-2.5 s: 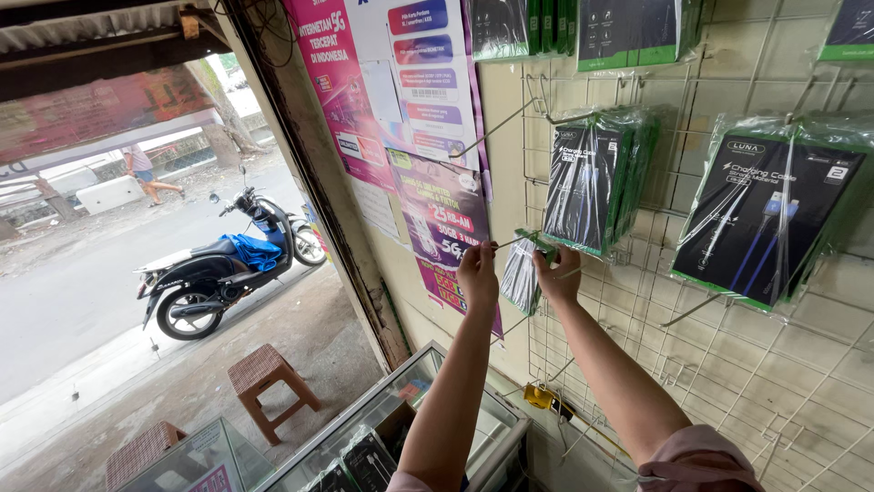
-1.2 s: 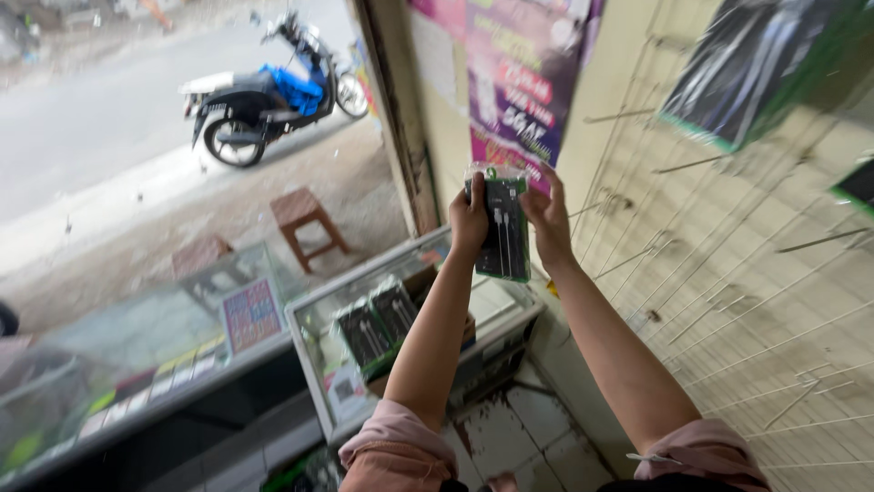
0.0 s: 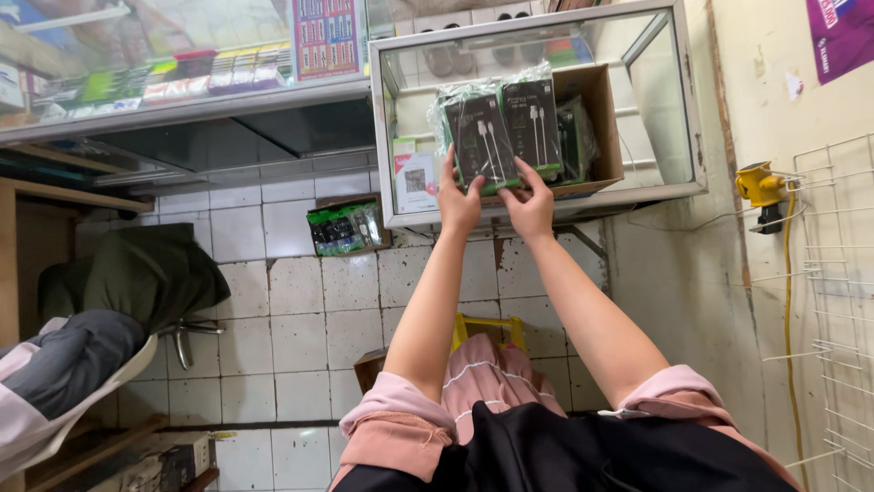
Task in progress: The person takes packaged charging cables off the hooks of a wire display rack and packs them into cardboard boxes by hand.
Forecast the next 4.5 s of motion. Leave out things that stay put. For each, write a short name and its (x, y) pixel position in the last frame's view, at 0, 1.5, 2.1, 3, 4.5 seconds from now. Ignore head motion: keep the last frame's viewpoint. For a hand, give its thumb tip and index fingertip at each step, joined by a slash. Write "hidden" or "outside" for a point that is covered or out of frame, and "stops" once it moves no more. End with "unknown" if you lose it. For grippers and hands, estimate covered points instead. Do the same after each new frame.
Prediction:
bundle of packaged white charging cables: (479, 141) (499, 158) stops
left hand: (481, 182)/(451, 146) (520, 188)/(503, 151) outside unknown
right hand: (501, 189)/(515, 157) (544, 199)/(568, 163) outside unknown

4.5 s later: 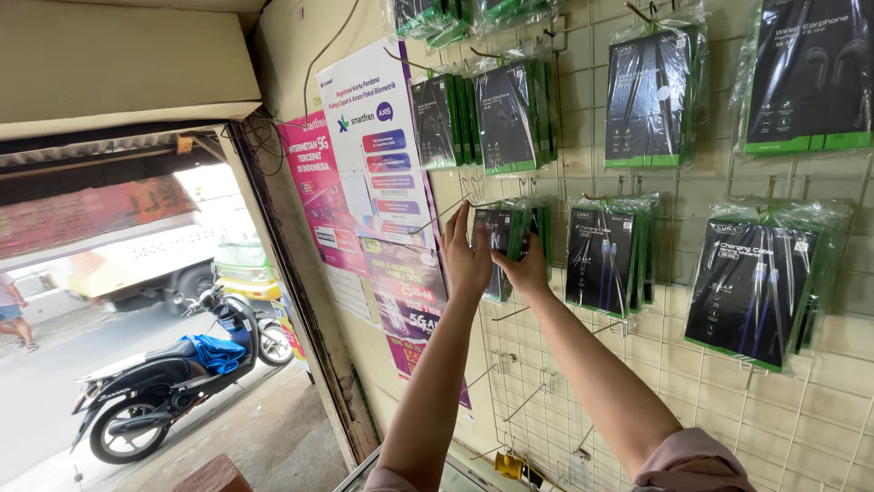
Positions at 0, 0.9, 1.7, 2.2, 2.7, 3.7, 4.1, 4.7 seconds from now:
bundle of packaged blue charging cables: (497, 246) (482, 258) (483, 264) (455, 300) (405, 453) outside outside outside
left hand: (480, 224)/(465, 200) (480, 248)/(478, 250) (481, 252)/(478, 259) (448, 286)/(450, 283) (401, 443)/(397, 442) outside outside outside
right hand: (492, 252)/(518, 233) (488, 239)/(506, 238) (530, 190)/(505, 197) (513, 228)/(505, 211) (413, 477)/(419, 453) outside outside outside

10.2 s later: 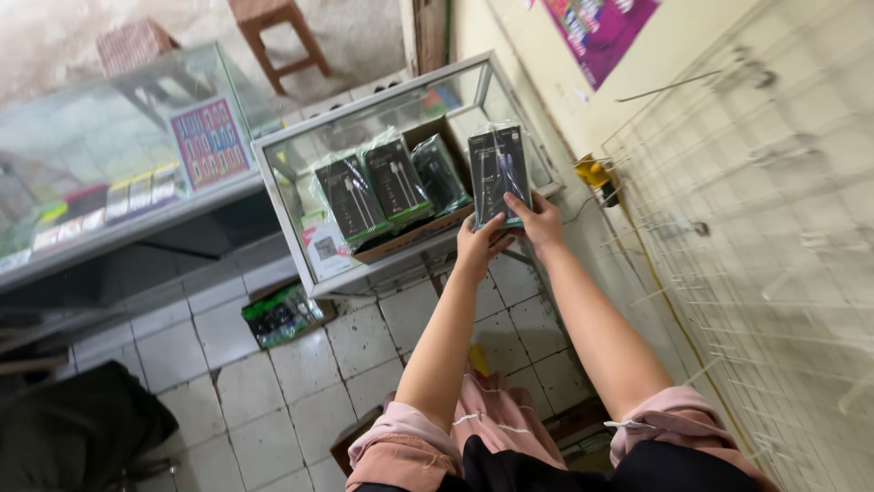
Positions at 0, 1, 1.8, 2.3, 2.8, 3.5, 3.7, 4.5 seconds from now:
bundle of packaged blue charging cables: (500, 175) (438, 179) stops
left hand: (501, 217)/(489, 211) (456, 217)/(457, 217) outside unknown
right hand: (509, 195)/(510, 191) (466, 199)/(478, 183) outside unknown

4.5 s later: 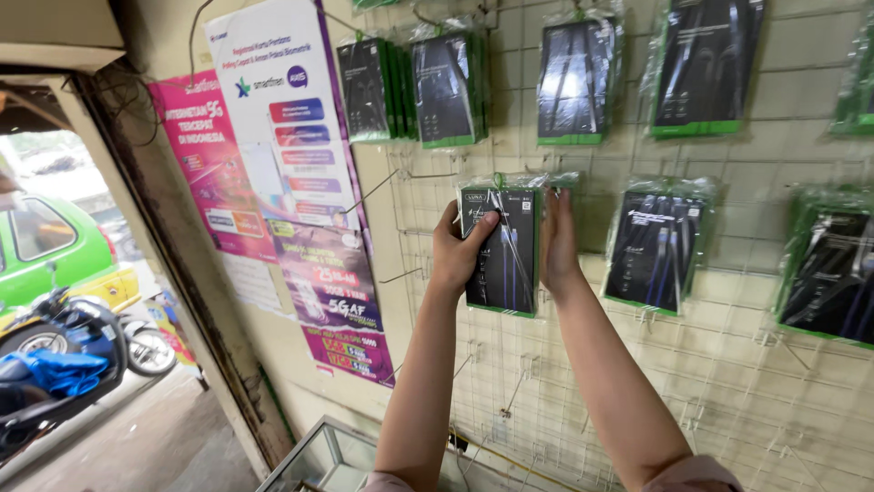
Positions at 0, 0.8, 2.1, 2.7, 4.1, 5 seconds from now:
bundle of packaged blue charging cables: (500, 251) (366, 417) outside stops
bundle of packaged blue charging cables: (563, 198) (563, 198) (563, 198) (563, 198) (533, 241) (537, 247)
left hand: (494, 215)/(482, 203) (373, 440)/(368, 440) outside (381, 409)/(379, 396) (525, 184)/(525, 188) (525, 228)/(520, 231)
right hand: (569, 192)/(538, 185) (383, 433)/(386, 430) outside (395, 411)/(396, 387) (524, 238)/(558, 220) (547, 228)/(555, 212)

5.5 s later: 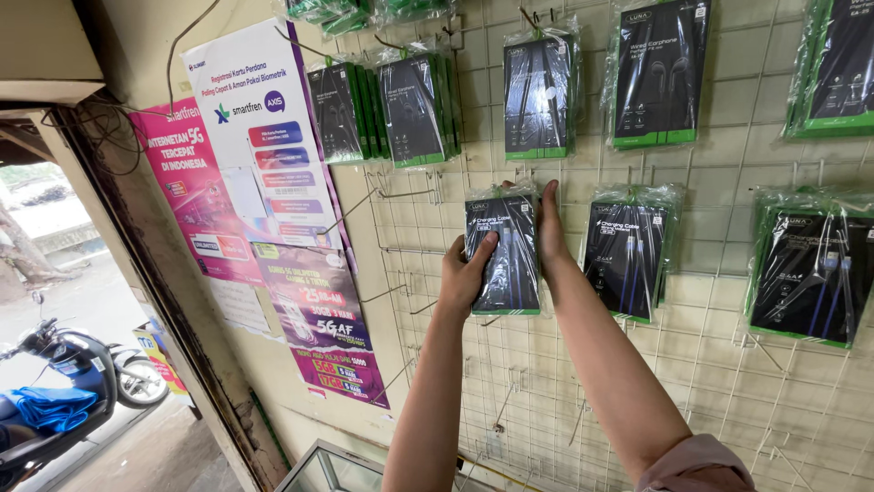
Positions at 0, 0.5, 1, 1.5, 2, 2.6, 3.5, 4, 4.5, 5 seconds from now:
bundle of packaged blue charging cables: (503, 254) (501, 248) (464, 279) (369, 455) outside outside outside outside hidden hidden
left hand: (492, 234)/(490, 238) (484, 228)/(489, 237) (445, 267)/(453, 264) (346, 452)/(366, 449) outside outside outside (410, 395)/(404, 378) (496, 286)/(492, 269) (515, 230)/(497, 205)
right hand: (556, 183)/(504, 186) (550, 181)/(501, 189) (504, 273)/(491, 255) outside/(400, 463) outside outside outside/(350, 489) (429, 409)/(435, 378) (510, 292)/(537, 259) (513, 262)/(557, 232)

